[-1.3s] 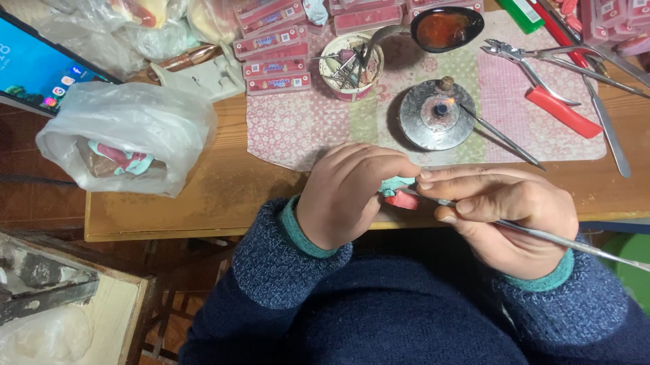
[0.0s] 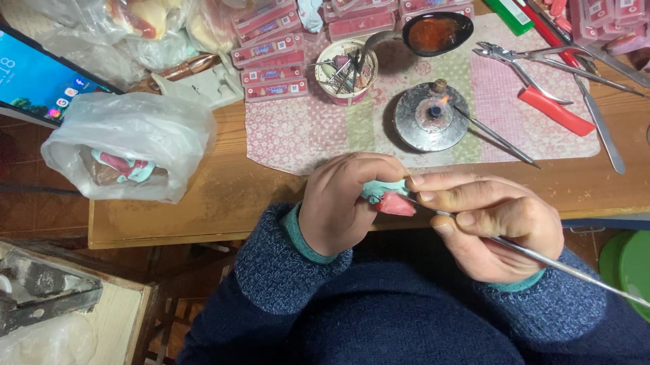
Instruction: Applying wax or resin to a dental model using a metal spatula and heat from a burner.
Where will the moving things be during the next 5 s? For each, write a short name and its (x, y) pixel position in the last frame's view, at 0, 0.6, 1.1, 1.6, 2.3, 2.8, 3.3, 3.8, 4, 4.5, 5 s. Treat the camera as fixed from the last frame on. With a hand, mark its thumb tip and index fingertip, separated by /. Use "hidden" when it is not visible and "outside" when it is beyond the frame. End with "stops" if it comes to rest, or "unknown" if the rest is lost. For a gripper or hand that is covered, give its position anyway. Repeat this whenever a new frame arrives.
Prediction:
teal dental model with pink wax: (388, 197) (387, 196) (386, 197) (385, 195) (383, 193) (380, 190) (377, 187) (376, 184) (376, 183) (376, 179) (379, 179)
long metal wax spatula: (528, 252) (525, 261) (525, 269) (533, 268) (522, 279) (506, 280) (500, 278) (495, 277) (495, 278) (513, 269) (568, 224)
left hand: (388, 190)/(391, 172) (392, 190)/(388, 173) (396, 191)/(386, 174) (398, 192)/(385, 172) (406, 196)/(383, 171) (401, 191)/(373, 172) (394, 186)/(365, 173) (391, 181)/(364, 168) (386, 180)/(365, 169) (378, 174)/(365, 166) (378, 172)/(365, 159)
right hand: (435, 220)/(477, 219) (437, 226)/(478, 227) (438, 230)/(476, 231) (446, 225)/(472, 226) (444, 232)/(473, 230) (433, 229)/(464, 231) (426, 227)/(455, 224) (428, 222)/(463, 224) (429, 222)/(465, 225) (436, 217)/(469, 219) (488, 179)/(531, 186)

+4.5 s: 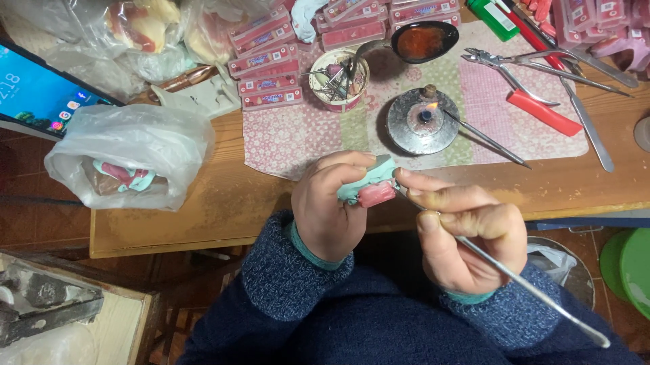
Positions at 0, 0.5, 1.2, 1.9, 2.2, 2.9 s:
teal dental model with pink wax: (368, 182) (371, 182) (363, 181) (375, 204) (377, 205) (370, 214)
long metal wax spatula: (501, 267) (550, 221) outside (534, 205) (512, 220) (502, 229)
left hand: (369, 177)/(355, 169) (370, 175)/(356, 163) (348, 185)/(355, 159) (367, 198)/(371, 180) (365, 204)/(375, 167) (359, 212)/(383, 177)
right hand: (426, 218)/(457, 219) (473, 180)/(514, 186) (493, 8)/(500, 18) (473, 198)/(502, 190) (443, 217)/(475, 207) (434, 224)/(465, 218)

